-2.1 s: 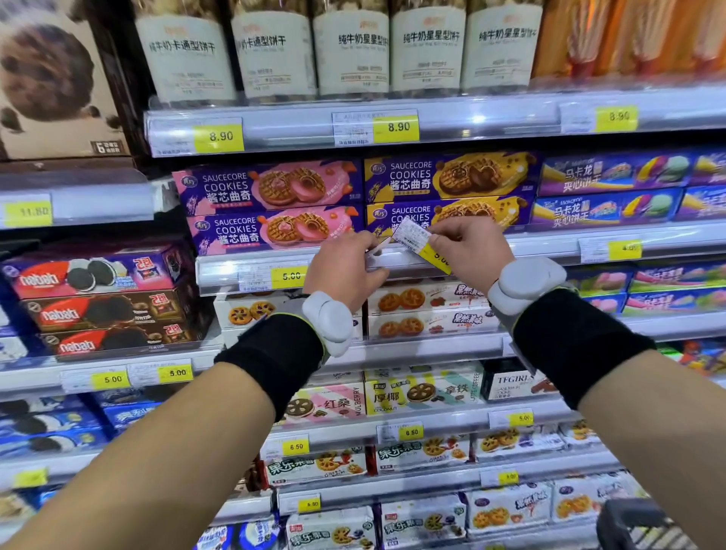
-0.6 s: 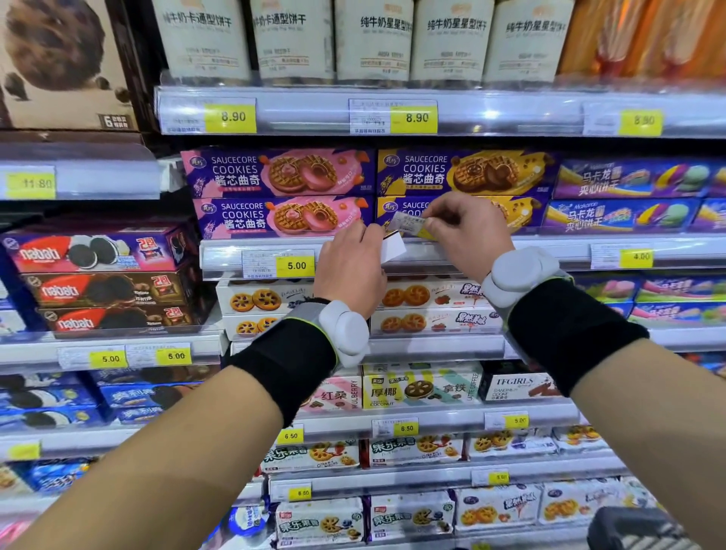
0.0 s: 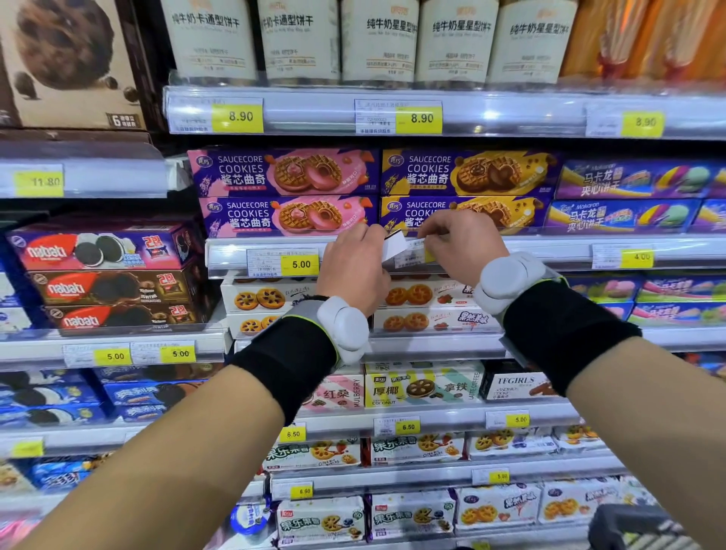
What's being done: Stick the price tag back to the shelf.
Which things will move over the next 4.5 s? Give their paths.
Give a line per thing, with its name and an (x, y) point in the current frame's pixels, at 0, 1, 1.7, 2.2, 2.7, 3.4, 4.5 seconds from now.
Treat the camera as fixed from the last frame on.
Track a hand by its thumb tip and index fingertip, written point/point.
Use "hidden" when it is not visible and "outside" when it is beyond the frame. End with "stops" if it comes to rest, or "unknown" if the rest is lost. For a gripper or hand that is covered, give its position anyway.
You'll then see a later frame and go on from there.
white and yellow price tag: hidden hidden hidden hidden hidden (301, 327) (265, 345)
white and yellow price tag: (394, 246) (393, 243) (393, 241) (387, 238) (342, 260) (285, 312) (244, 351)
left hand: (378, 268)/(378, 244) (379, 267)/(377, 245) (378, 266)/(376, 245) (374, 260)/(375, 251) (352, 270)/(348, 288) (307, 318)/(314, 319) (272, 360)/(267, 364)
right hand: (434, 232)/(420, 233) (434, 233)/(420, 234) (442, 255)/(437, 244) (443, 264)/(438, 242) (418, 282)/(415, 262) (335, 315)/(334, 307) (283, 345)/(281, 344)

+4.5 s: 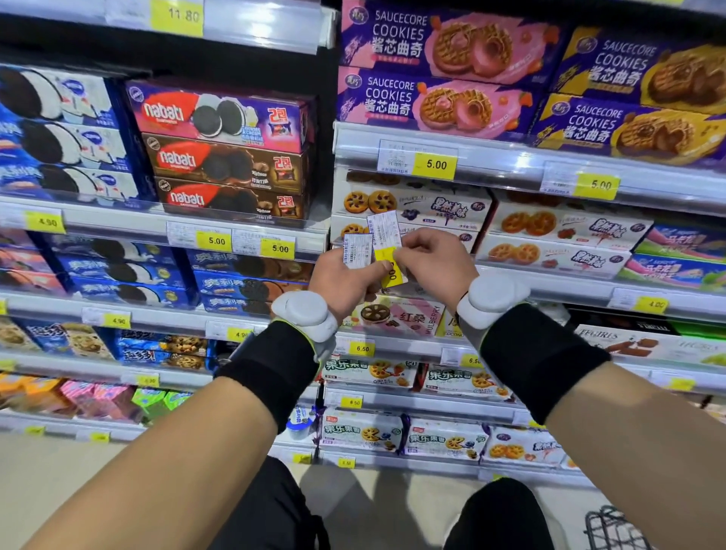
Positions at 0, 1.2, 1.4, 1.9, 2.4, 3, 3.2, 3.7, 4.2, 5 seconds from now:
white and yellow price tag: (387, 247) (403, 257) (404, 256) (387, 233) (364, 253) (376, 264) (381, 267) (369, 265) stops
white and yellow price tag: (357, 252) (370, 263) (371, 264) (366, 269) (366, 276) (364, 272) (363, 266) (351, 241) (422, 269) (503, 280)
left hand: (384, 266)/(380, 268) (364, 280)/(359, 252) (364, 280)/(357, 252) (357, 282)/(357, 261) (356, 292)/(356, 260) (354, 289)/(355, 260) (354, 281)/(356, 254) (364, 250)/(359, 250) (430, 262)/(429, 257) (502, 273)/(489, 274)
right hand: (397, 252)/(396, 251) (420, 258)/(414, 259) (422, 259)/(416, 258) (411, 242)/(399, 232) (391, 253)/(375, 247) (385, 266)/(376, 263) (387, 271)/(378, 255) (413, 278)/(398, 263) (455, 273)/(450, 264) (520, 275)/(520, 271)

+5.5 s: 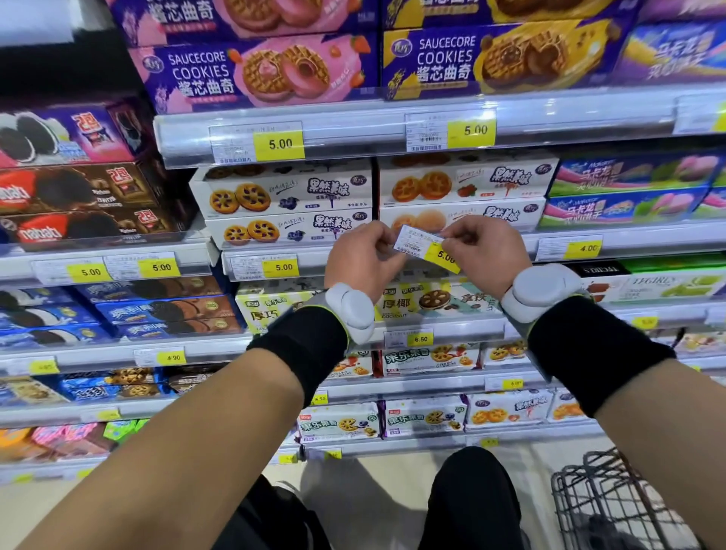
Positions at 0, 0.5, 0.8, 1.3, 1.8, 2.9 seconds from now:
left hand: (403, 255)/(394, 247) (391, 266)/(388, 241) (388, 269)/(388, 242) (382, 267)/(389, 247) (392, 270)/(384, 244) (384, 281)/(388, 254)
right hand: (448, 240)/(441, 240) (457, 238)/(449, 238) (456, 241)/(451, 241) (458, 230)/(452, 230) (441, 234)/(431, 231) (453, 269)/(450, 247)

